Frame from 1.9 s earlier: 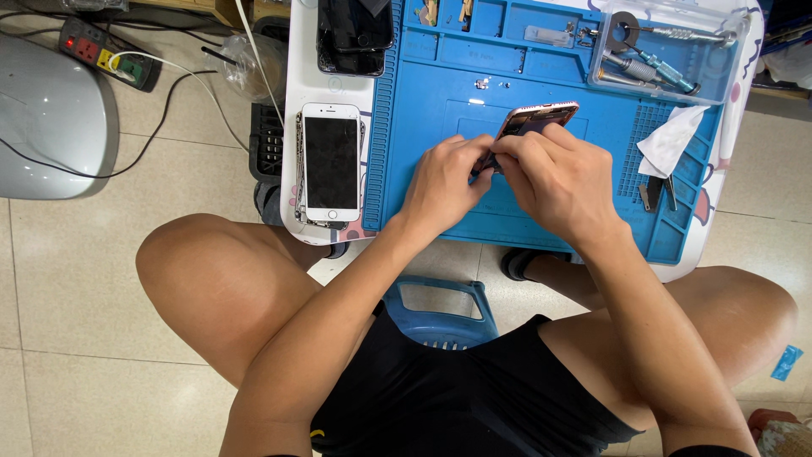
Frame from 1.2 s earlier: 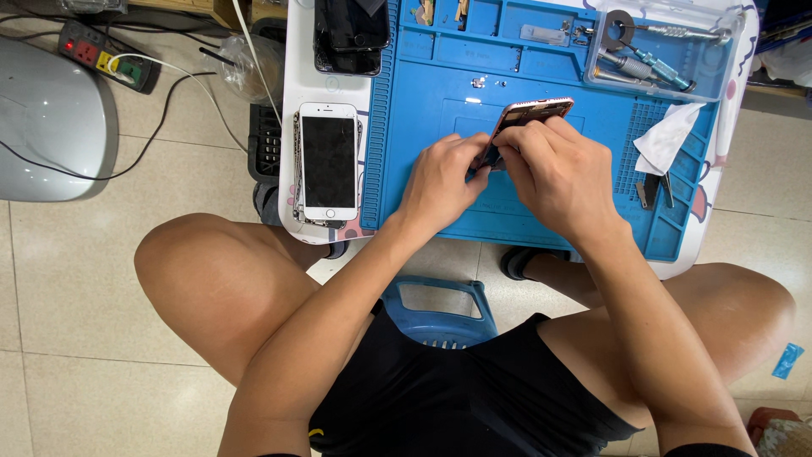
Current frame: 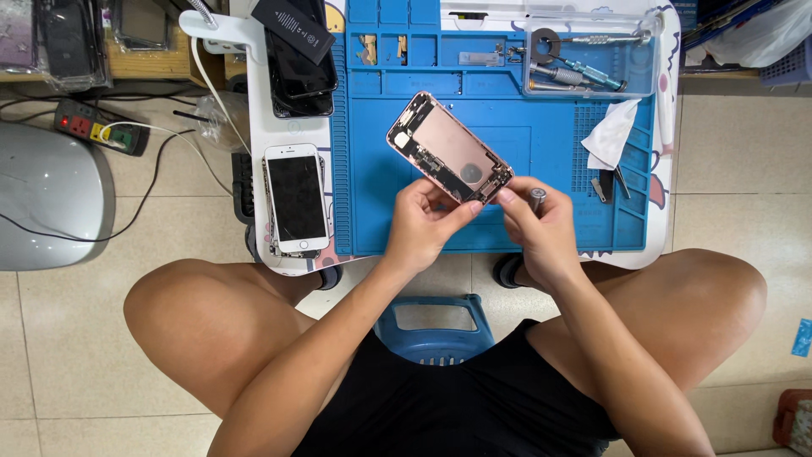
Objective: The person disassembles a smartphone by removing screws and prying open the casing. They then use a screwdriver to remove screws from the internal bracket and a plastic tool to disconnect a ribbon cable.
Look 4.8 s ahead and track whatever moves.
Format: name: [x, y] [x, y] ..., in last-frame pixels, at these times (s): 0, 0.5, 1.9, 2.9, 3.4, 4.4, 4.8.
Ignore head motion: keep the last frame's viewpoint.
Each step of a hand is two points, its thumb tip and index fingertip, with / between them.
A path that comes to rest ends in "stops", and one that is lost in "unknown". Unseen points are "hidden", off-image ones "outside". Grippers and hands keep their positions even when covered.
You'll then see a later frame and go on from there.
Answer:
opened rose-gold phone housing: [449, 151] [476, 180] [437, 233] [433, 207] [429, 194] [450, 205] [452, 212]
silver precision screwdriver: [535, 201] [568, 194] [518, 216] [539, 192] [594, 150] [589, 120] [522, 158]
left hand: [485, 205]/[471, 186] [443, 188]/[363, 121] [488, 253]/[491, 233] [477, 222]/[471, 204] [466, 199]/[461, 185] [474, 203]/[464, 183] [486, 209]/[463, 183]
right hand: [503, 195]/[495, 189] [539, 182]/[525, 193] [492, 214]/[491, 232] [501, 185]/[497, 171] [635, 130]/[572, 136] [586, 108]/[562, 100] [500, 167]/[507, 163]

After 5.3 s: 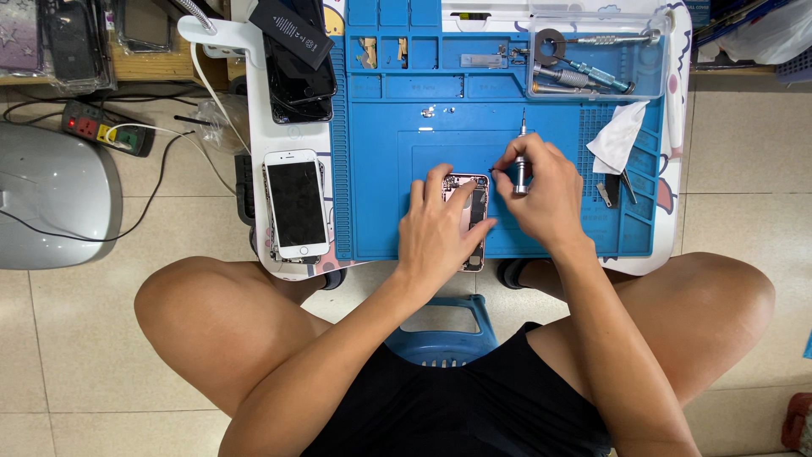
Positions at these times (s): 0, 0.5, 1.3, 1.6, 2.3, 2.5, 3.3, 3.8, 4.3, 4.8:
silver precision screwdriver: [521, 156] [515, 168] [514, 169] [529, 166] [528, 168] [529, 169] [537, 174] [537, 174] [536, 171] [531, 177]
tiny metal bracket: [492, 170] hidden hidden [496, 178] [487, 184] [486, 184] [487, 186] [486, 184] [489, 187] [483, 183]
left hand: [493, 221]/[471, 188] [490, 233]/[469, 184] [488, 243]/[469, 185] [481, 227]/[466, 183] [483, 193]/[486, 179] [485, 191]/[484, 177] [485, 192]/[488, 177] [472, 185]/[477, 175] [486, 193]/[488, 184] [478, 184]/[482, 181]
right hand: [502, 173]/[507, 163] [501, 189]/[500, 179] [499, 186]/[498, 173] [495, 182]/[507, 169] [484, 185]/[512, 173] [485, 183]/[515, 175] [487, 184]/[515, 180] [491, 184]/[518, 180] [489, 182]/[518, 179] [486, 186]/[511, 186]

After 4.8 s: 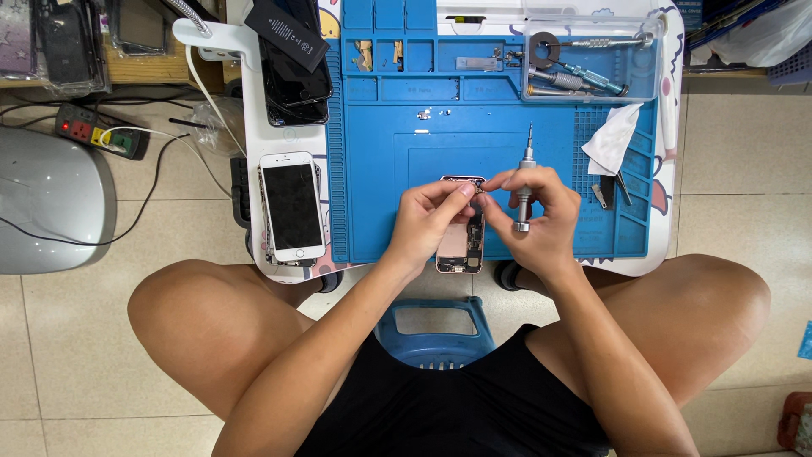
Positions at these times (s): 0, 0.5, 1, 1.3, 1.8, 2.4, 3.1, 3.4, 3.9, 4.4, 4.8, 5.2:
silver precision screwdriver: [525, 180] [522, 179] [526, 177] [524, 178] [513, 186] [498, 170] [505, 165] [497, 172] stops
left hand: [473, 188]/[477, 185] [473, 195]/[479, 194] [477, 200]/[485, 198] [473, 198]/[481, 197] [473, 198]/[476, 196] [455, 204]/[461, 190] stops
right hand: [481, 190]/[506, 190] [480, 191]/[503, 190] [486, 195]/[509, 185] [481, 192]/[507, 187] [481, 195]/[488, 202] [478, 188]/[482, 176] [479, 173]/[486, 171] [472, 184]/[481, 179] [470, 184]/[480, 178] [474, 186]/[480, 179] stops

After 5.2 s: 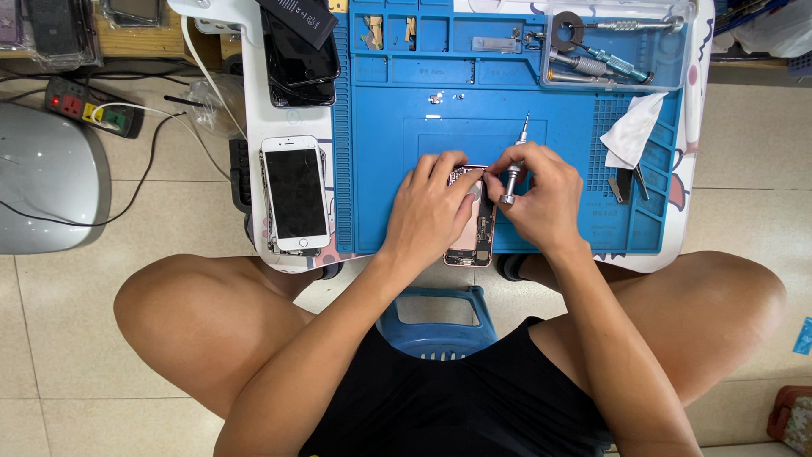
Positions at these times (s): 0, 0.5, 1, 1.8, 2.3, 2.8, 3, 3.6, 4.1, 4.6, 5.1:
silver precision screwdriver: [515, 160] [517, 164] [516, 166] [518, 165] [518, 165] [518, 165] [518, 164] [524, 163] [588, 128] [569, 89] [551, 94]
left hand: [468, 197]/[476, 176] [469, 198]/[476, 178] [470, 199]/[476, 179] [470, 199]/[476, 179] [469, 199]/[476, 179] [470, 198]/[476, 178] [470, 199]/[476, 179] [469, 199]/[475, 177] [470, 199]/[477, 173] [483, 252]/[487, 161] [462, 271]/[493, 172]
right hand: [494, 173]/[500, 168] [493, 173]/[501, 170] [494, 174]/[500, 173] [494, 172]/[501, 171] [493, 173]/[501, 170] [493, 173]/[499, 170] [493, 174]/[499, 170] [495, 171]/[505, 168] [590, 117]/[564, 115] [543, 84]/[548, 78] [526, 91]/[533, 83]

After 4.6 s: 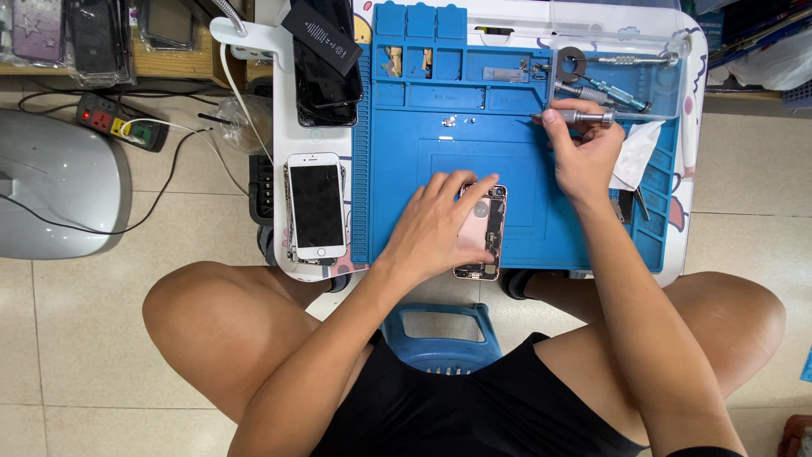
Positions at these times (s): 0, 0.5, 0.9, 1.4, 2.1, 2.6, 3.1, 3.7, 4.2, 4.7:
silver precision screwdriver: [571, 117] [554, 121] [552, 121] [570, 151] [549, 181] [567, 187] stops
left hand: [489, 265]/[495, 180] [469, 284]/[500, 190] [485, 288]/[501, 187] [490, 183]/[486, 165] [501, 198]/[503, 192] [504, 203]/[508, 197] [497, 203]/[502, 195] stops
right hand: [547, 112]/[551, 106] [531, 118]/[537, 111] [530, 115]/[535, 108] [561, 141]/[546, 144] [545, 177]/[531, 175] [555, 183]/[546, 179] stops

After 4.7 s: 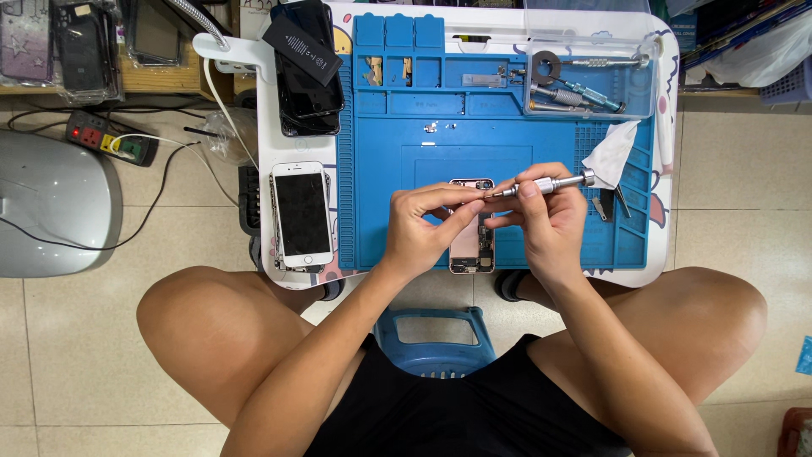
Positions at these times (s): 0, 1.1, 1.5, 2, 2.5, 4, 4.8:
silver precision screwdriver: [542, 187] [540, 186] [538, 186] [550, 167] [526, 167] [511, 172] [508, 174]
left hand: [478, 203]/[485, 195] [481, 202]/[487, 194] [481, 204]/[485, 193] [477, 225]/[468, 192] [477, 226]/[474, 187] stops
right hand: [528, 182]/[522, 179] [526, 181]/[519, 180] [524, 180]/[517, 180] [529, 162]/[529, 160] [504, 163]/[508, 166] [491, 169]/[495, 171] [492, 171]/[496, 173]

